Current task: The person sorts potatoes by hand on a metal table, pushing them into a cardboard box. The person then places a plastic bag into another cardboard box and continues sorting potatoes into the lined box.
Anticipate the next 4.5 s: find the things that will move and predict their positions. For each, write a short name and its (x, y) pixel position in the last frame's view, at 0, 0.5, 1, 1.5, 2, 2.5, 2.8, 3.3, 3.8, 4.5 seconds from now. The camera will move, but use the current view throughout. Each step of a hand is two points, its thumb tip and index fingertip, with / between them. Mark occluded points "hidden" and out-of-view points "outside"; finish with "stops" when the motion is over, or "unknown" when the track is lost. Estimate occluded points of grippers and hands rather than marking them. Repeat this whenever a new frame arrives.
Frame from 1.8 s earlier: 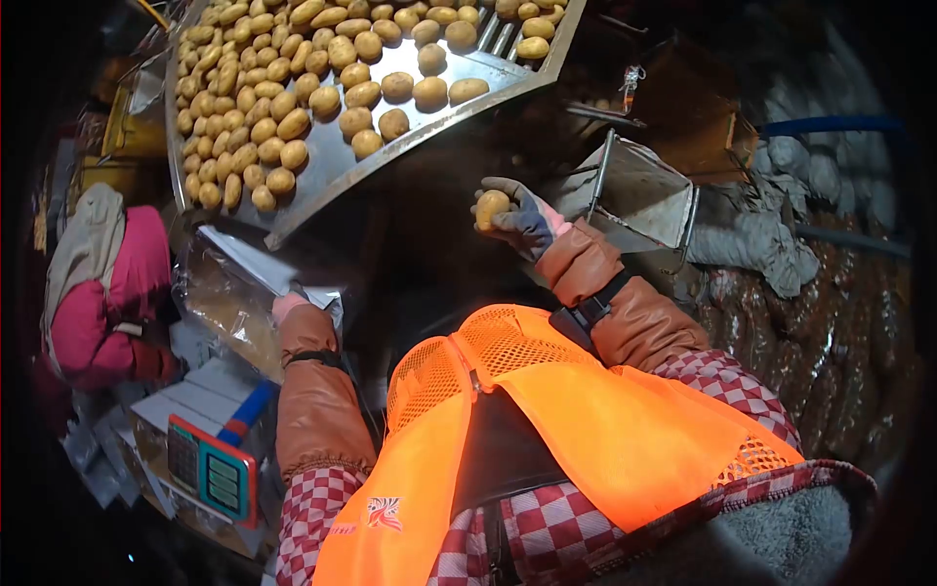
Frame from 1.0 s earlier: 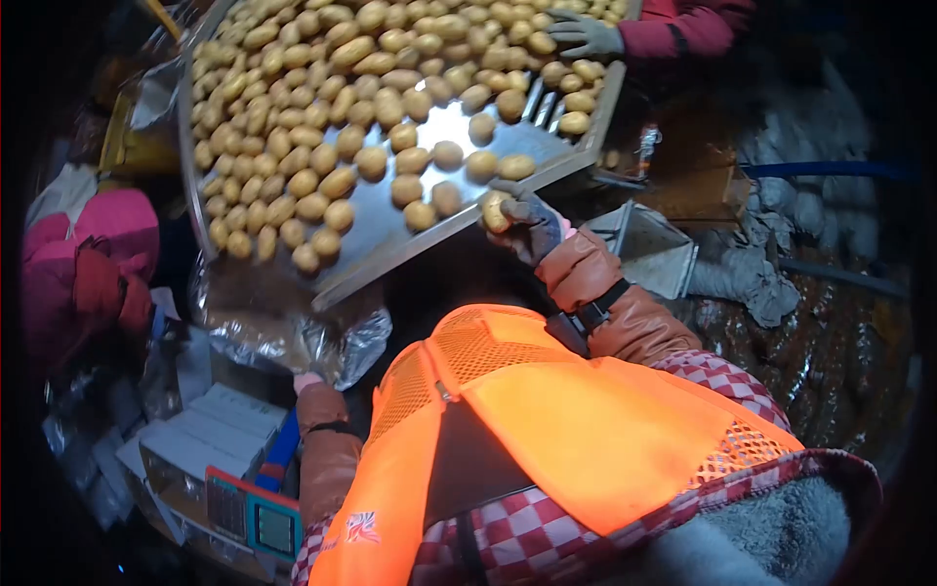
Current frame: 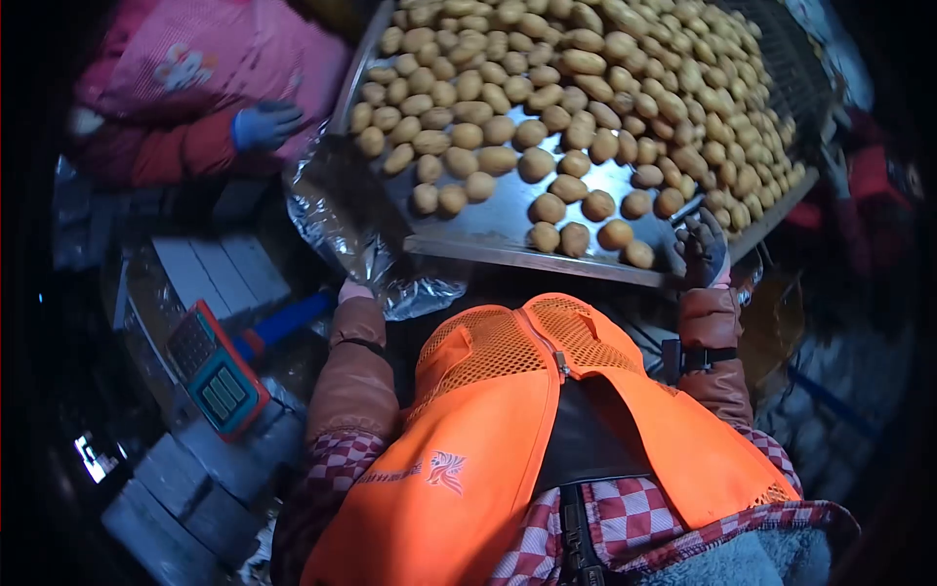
plastic-lined cardboard box: (356, 227) (363, 232) (369, 241) (371, 236) (369, 241) (330, 198) stops
large yellow potato: hidden hidden hidden hidden hidden hidden (569, 198) (638, 192) (651, 216) hidden
left hand: (373, 292)/(369, 286) (327, 183)/(312, 168) (334, 175)/(316, 157) (333, 180)/(313, 146) (336, 180)/(315, 143) (359, 140)/(345, 129) (433, 171)/(428, 144) (456, 155)/(460, 131) (563, 163)/(575, 123) (468, 195)/(458, 164)
right hand: (702, 222)/(697, 209) (539, 192)/(543, 162) (453, 223)/(443, 183) (418, 155)/(416, 129) (533, 148)/(553, 117) (528, 208)/(533, 185) (564, 187)/(569, 168) (671, 185)/(643, 174) (660, 211)/(647, 190) (530, 144)/(527, 126)

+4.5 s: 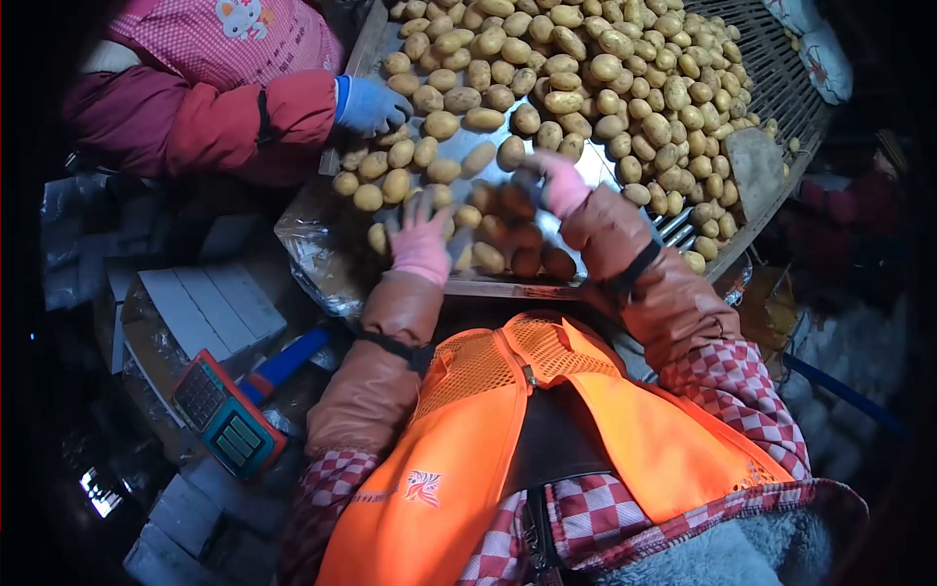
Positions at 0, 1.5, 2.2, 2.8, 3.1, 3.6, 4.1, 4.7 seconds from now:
left hand: (463, 232)/(451, 202) (548, 118)/(541, 96) (446, 250)/(429, 212) (437, 225)/(426, 204) (519, 218)/(516, 180) (461, 153)/(469, 124) (395, 187)/(402, 159) (432, 232)/(435, 203)
right hand: (520, 179)/(516, 161) (722, 262)/(706, 250) (602, 180)/(610, 151) (575, 227)/(570, 209) (557, 219)/(557, 195) (530, 213)/(525, 176) (575, 174)/(568, 157) (603, 207)/(607, 183)

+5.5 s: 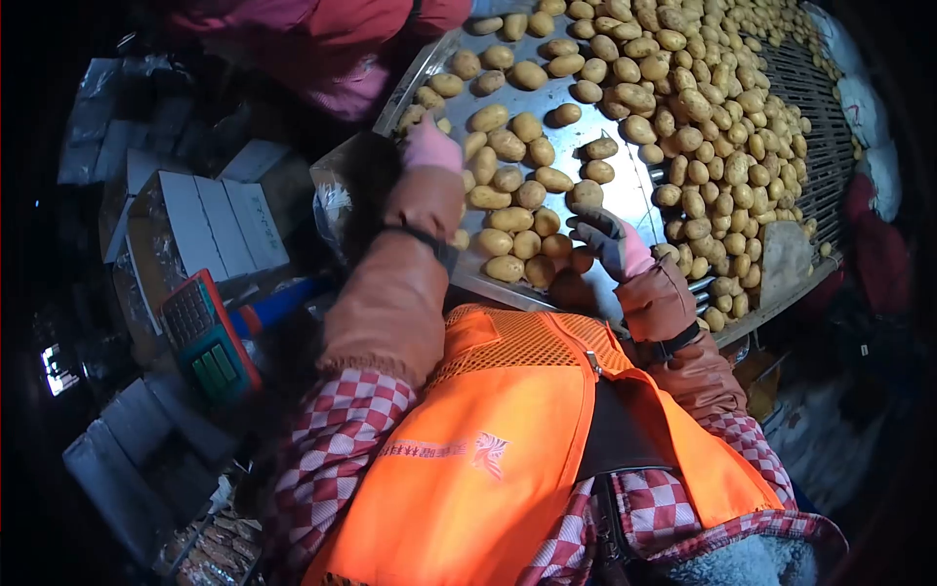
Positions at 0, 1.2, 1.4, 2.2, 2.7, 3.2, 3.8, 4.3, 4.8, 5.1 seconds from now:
handful of small potatoes: hidden hidden hidden hidden hidden (722, 293) (699, 259) (705, 331) (683, 345) (681, 446)
left hand: (452, 138)/(434, 118) (583, 268)/(605, 235) (542, 247)/(550, 208) (523, 246)/(520, 207) (571, 204)/(582, 172) (587, 243)/(599, 219) (641, 239)/(645, 228) (647, 254)/(664, 243) (683, 354)/(691, 319) (645, 337)/(653, 322)
right hand: (581, 226)/(573, 209) (688, 342)/(699, 331) (706, 256)/(726, 248) (644, 166)/(653, 152) (710, 209)/(734, 196) (736, 281)/(730, 272) (699, 267)/(696, 255) (726, 319)/(712, 301) (695, 356)/(687, 341) (698, 443)/(694, 431)

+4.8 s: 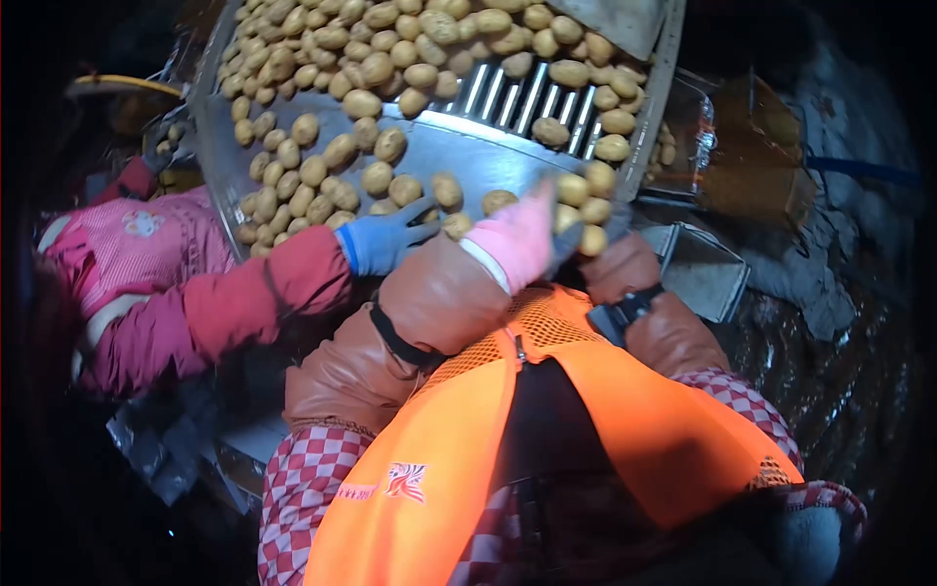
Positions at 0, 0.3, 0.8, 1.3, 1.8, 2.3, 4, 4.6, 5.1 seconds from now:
handful of small potatoes: (584, 207) (716, 274) hidden hidden hidden hidden hidden hidden hidden
handful of three potatoes: hidden hidden hidden hidden (487, 209) (596, 242) hidden hidden hidden
long yellow potato: hidden hidden hidden hidden hidden hidden (682, 157) (698, 145) hidden
left hand: (570, 233)/(551, 184) (510, 262)/(514, 233) (396, 284)/(390, 264) (340, 272)/(334, 259) (393, 219)/(390, 207) (404, 231)/(401, 194) (288, 229)/(271, 217) (400, 249)/(381, 212) (391, 287)/(361, 257)
right hand: (610, 202)/(585, 197) (732, 256)/(718, 247) (522, 148)/(531, 111) (448, 236)/(427, 225) (485, 197)/(484, 184) (608, 230)/(580, 219) (669, 157)/(668, 138) (694, 130)/(678, 126) (386, 250)/(364, 228)

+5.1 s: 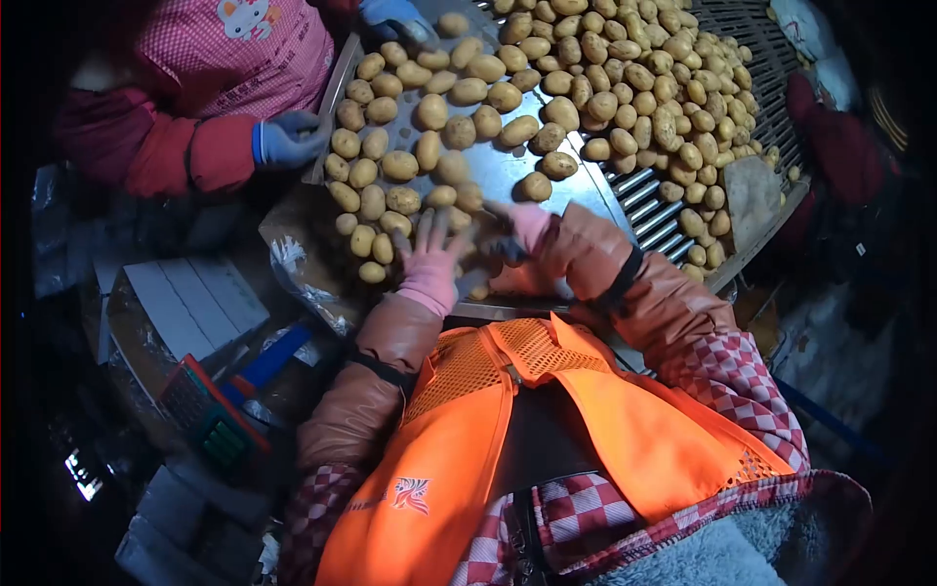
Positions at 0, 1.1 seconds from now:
left hand: (467, 272)/(466, 228) (419, 201)/(410, 170)
right hand: (494, 240)/(483, 206) (633, 250)/(634, 234)

